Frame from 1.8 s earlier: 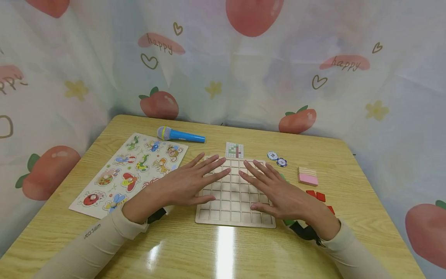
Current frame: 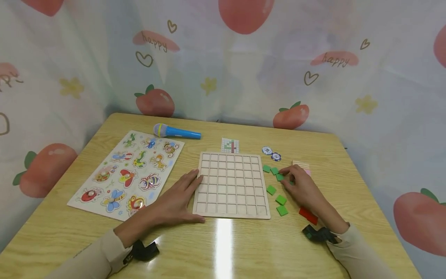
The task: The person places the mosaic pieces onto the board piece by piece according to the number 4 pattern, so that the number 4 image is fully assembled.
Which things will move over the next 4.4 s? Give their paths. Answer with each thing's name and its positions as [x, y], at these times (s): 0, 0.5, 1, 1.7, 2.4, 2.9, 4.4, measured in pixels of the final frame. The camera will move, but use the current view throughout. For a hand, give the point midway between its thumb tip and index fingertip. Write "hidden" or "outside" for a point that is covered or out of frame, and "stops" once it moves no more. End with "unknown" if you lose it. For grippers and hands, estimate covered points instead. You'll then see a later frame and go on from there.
teal green square tile: [279, 177] [278, 177] [274, 171] [237, 158] stops
teal green square tile: [275, 170] [275, 170] [275, 170] [275, 170] [275, 170] [275, 170] [231, 165]
right hand: [283, 178] [281, 178] [271, 171] [238, 159] [273, 167] [280, 170] [233, 166]

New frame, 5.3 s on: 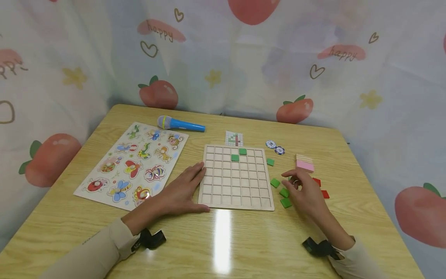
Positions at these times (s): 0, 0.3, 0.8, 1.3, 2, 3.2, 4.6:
lime green square tile: [275, 183] [275, 183] [274, 182] [276, 181] [231, 163] [227, 164] [227, 164]
right hand: [284, 179] [280, 183] [279, 185] [278, 183] [234, 167] [261, 167] [285, 193]

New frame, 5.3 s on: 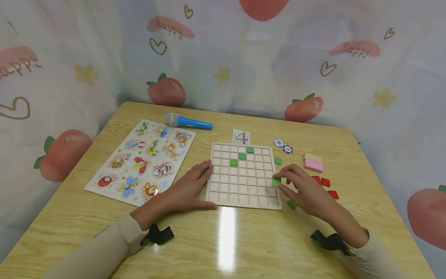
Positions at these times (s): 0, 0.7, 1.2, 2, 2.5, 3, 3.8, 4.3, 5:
lime green square tile: [277, 181] [226, 170] stops
teal green square tile: [301, 179] [301, 179] [301, 179] [301, 179] [300, 180] [298, 183] [232, 180] [223, 177] [224, 177]
right hand: [278, 186] [227, 173] [226, 174] [305, 180] [304, 183] [302, 186] [235, 182] [226, 182] [293, 180]

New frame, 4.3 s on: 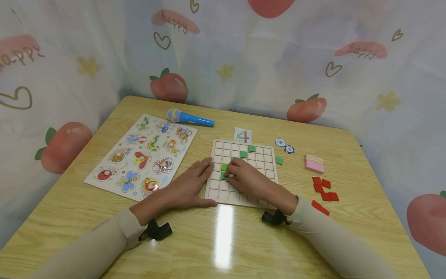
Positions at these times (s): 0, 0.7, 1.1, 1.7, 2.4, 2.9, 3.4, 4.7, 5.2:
lime green square tile: [293, 204] [293, 204] [292, 204] [292, 204] [291, 202] [258, 180] [232, 176] stops
right hand: [226, 180] [294, 180] [299, 203] [294, 209] [295, 206] [263, 186] [236, 183] [286, 160] [284, 160]

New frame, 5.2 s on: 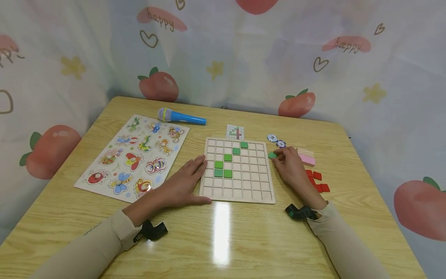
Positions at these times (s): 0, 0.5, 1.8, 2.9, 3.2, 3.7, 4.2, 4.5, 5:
teal green square tile: [272, 155] [256, 161] [237, 174] stops
red square tile: [325, 188] [325, 188] [325, 188] [325, 188] [326, 188] [327, 188] [295, 168] [261, 156] [244, 152]
right hand: [276, 155] [258, 163] [237, 178] [337, 182] [332, 188] [330, 189] [298, 173] [265, 161] [247, 156]

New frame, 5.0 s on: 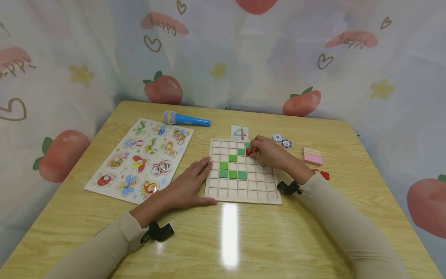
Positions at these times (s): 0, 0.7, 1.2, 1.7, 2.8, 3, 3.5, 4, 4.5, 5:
red square tile: [316, 198] [316, 198] [315, 198] [315, 198] [252, 159] stops
red square tile: [324, 205] [324, 205] [324, 205] [324, 205] [324, 205] [324, 205] [324, 205] [324, 205] [324, 204] [313, 195]
right hand: [252, 156] [317, 181] [319, 200] [316, 201] [254, 165] [251, 163] [268, 168] [332, 200] [326, 206] [312, 198]

